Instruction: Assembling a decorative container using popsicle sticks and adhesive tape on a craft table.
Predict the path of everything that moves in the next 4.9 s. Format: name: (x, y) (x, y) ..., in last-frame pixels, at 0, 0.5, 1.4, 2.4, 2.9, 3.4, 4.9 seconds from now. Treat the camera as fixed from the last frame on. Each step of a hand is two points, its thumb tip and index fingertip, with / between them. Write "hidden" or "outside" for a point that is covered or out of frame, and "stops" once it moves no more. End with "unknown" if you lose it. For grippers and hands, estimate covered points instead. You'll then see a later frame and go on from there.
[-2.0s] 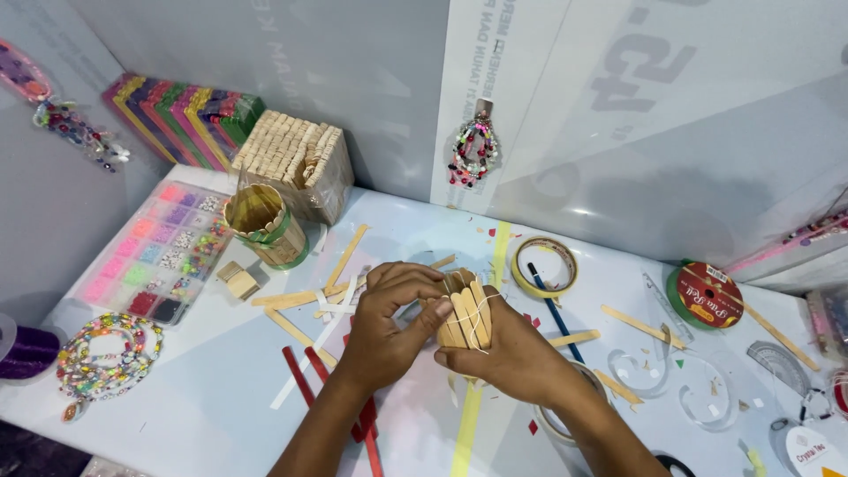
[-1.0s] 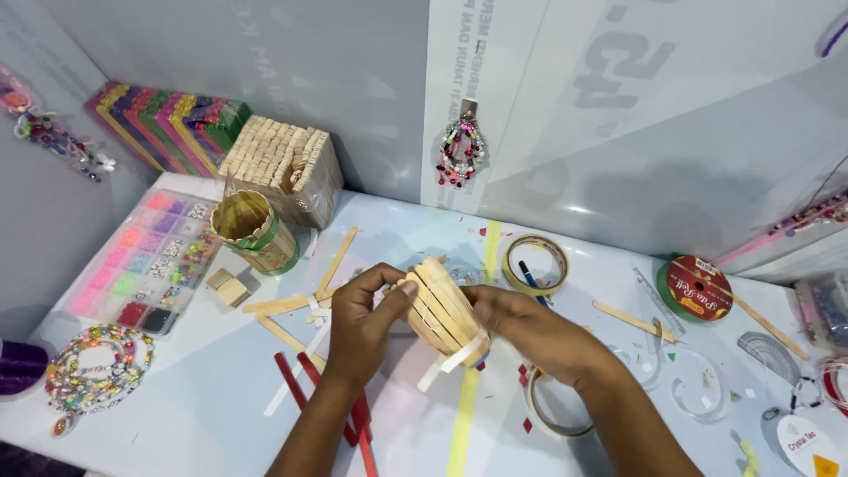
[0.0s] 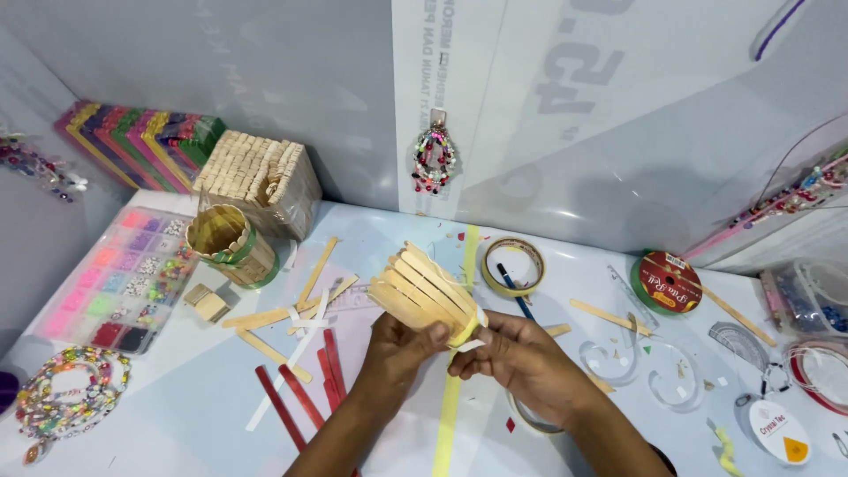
popsicle stick container with blue base: (427, 297) (422, 306) (392, 290) (366, 274) (370, 273) (382, 280) (389, 282)
black-handled scissors: (655, 457) (655, 457) (655, 457) (611, 423) (592, 409) (560, 384) hidden
white tape roll: (542, 396) (542, 396) (542, 396) (542, 396) (522, 376) (488, 342) (506, 334)
left hand: (447, 327)/(458, 304) (456, 349)/(458, 322) (409, 306)/(416, 271) (380, 283)/(388, 256) (370, 272)/(388, 252) (399, 285)/(408, 265) (394, 287)/(408, 260)
right hand: (477, 335)/(444, 323) (488, 334)/(486, 324) (536, 318)/(530, 313) (631, 447)/(632, 411) unknown

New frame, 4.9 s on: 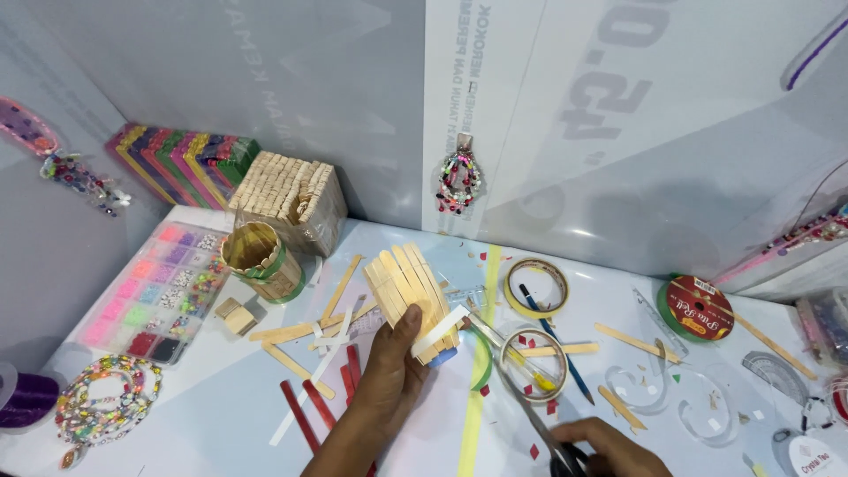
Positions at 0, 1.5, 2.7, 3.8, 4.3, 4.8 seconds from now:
popsicle stick container with blue base: (412, 303) (422, 334) (423, 334) (419, 327) (410, 320) (383, 297)
yellow and silver utility knife: (510, 351) (510, 351) (510, 351) (510, 351) (510, 351) (495, 339)
left hand: (418, 308)/(431, 282) (437, 388)/(461, 316) (442, 387)/(451, 305) (431, 373)/(450, 299) (420, 363)/(447, 311) (386, 325)/(415, 291)

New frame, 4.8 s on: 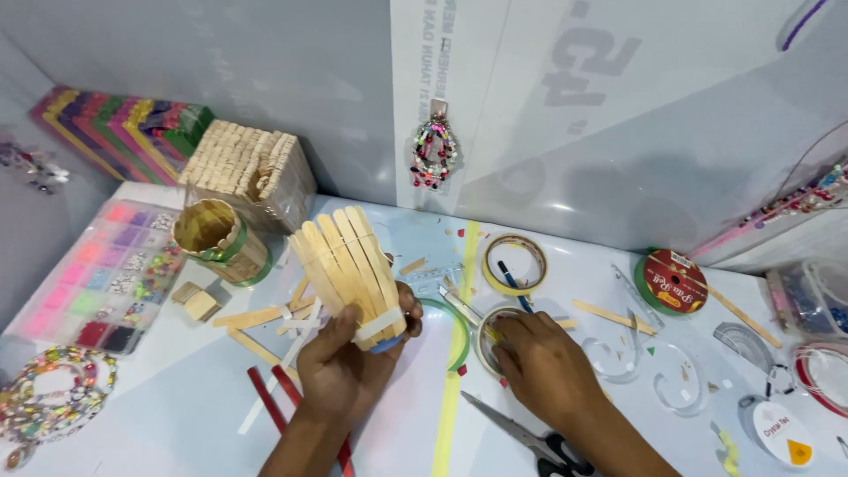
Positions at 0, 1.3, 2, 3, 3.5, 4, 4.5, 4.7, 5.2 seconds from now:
popsicle stick container with blue base: (351, 278) (354, 287) (363, 289) (370, 294) (366, 291) (369, 292) (410, 307) (415, 311) (417, 314)
yellow and silver utility knife: (473, 318) (534, 325) (442, 346) (464, 351) (463, 351) (449, 345) (432, 369) (433, 373) (434, 377)
left hand: (355, 308)/(388, 271) (348, 304)/(394, 274) (355, 308)/(406, 272) (367, 315)/(413, 287) (361, 314)/(405, 280) (360, 319)/(407, 284) (376, 337)/(443, 322) (380, 341)/(450, 324) (380, 345)/(450, 322)
right hand: (503, 350)/(495, 331) (524, 373)/(495, 332) (463, 352)/(446, 325) (479, 367)/(440, 329) (485, 364)/(440, 323) (475, 366)/(442, 331) (438, 369)/(440, 357) (436, 372)/(443, 358) (436, 377)/(442, 360)

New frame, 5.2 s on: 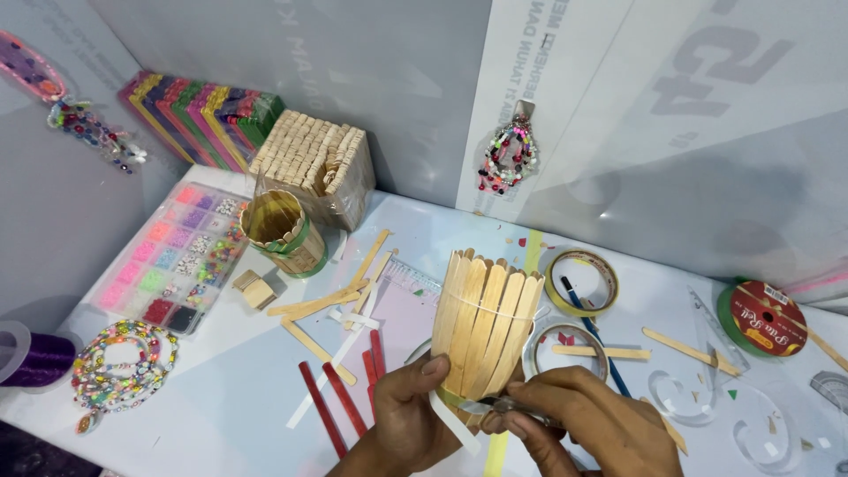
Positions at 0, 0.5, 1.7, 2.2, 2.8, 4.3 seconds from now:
popsicle stick container with blue base: (484, 331) (492, 336) (489, 335) (490, 336) (488, 326) (440, 385)
yellow and silver utility knife: (504, 405) (499, 412) (507, 407) (506, 406) (504, 393) (531, 374)
left hand: (444, 362)/(517, 344) (452, 366)/(521, 350) (450, 364)/(522, 349) (453, 367)/(521, 350) (454, 350)/(519, 332) (518, 452)/(466, 325)
right hand: (506, 406)/(514, 388) (506, 412)/(518, 394) (511, 410)/(520, 391) (506, 413)/(514, 398) (516, 398)/(518, 379) (525, 379)/(527, 364)

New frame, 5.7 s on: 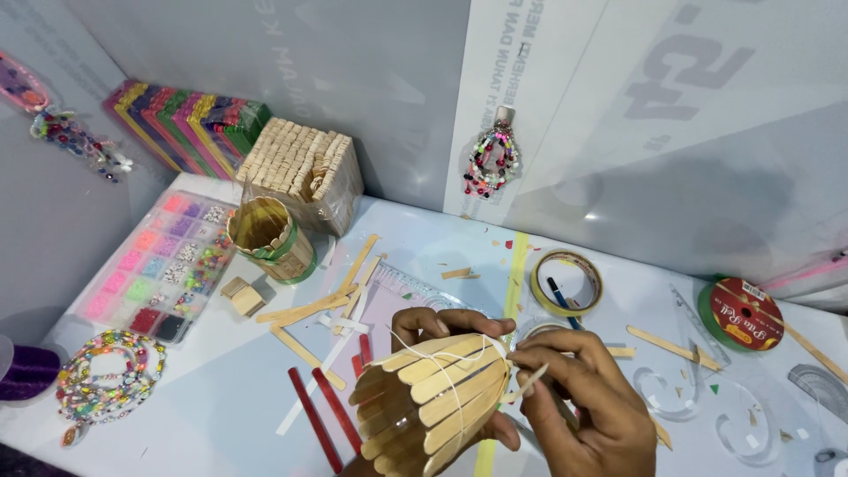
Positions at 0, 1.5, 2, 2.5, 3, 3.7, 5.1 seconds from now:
popsicle stick container with blue base: (431, 399) (412, 376) (416, 339) (420, 340) (427, 336) (436, 329) (436, 329)
yellow and silver utility knife: hidden (511, 374) (518, 377) (540, 383) (531, 377) (554, 399) (518, 378)
left hand: (504, 458)/(444, 335) (492, 419)/(467, 324) (456, 396)/(444, 302) (458, 400)/(448, 300) (462, 394)/(471, 314) (461, 373)/(487, 314) (438, 357)/(472, 297)
right hand: (522, 373)/(514, 351) (517, 387)/(504, 354) (502, 391)/(499, 365) (504, 386)/(494, 363) (511, 387)/(497, 360) (516, 384)/(499, 354) (520, 395)/(503, 365)

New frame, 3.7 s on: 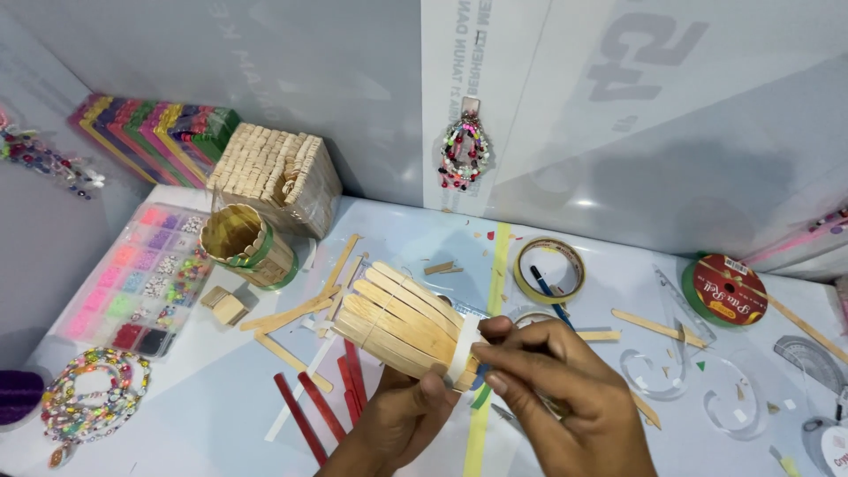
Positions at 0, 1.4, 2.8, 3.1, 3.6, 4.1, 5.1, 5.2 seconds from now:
yellow and silver utility knife: (530, 391) (491, 372) (507, 362) (507, 363) (509, 373) (529, 388) (545, 382) (536, 393)
left hand: (436, 371)/(464, 309) (413, 356)/(449, 293) (417, 358)/(454, 297) (425, 362)/(456, 302) (426, 359)/(455, 296) (449, 371)/(471, 322) (423, 348)/(462, 292) (424, 347)/(468, 296)
right hand: (492, 377)/(473, 349) (495, 389)/(475, 360) (496, 382)/(475, 353) (498, 376)/(477, 349) (497, 371)/(479, 343) (488, 372)/(487, 355) (498, 356)/(488, 350) (490, 362)/(483, 350)

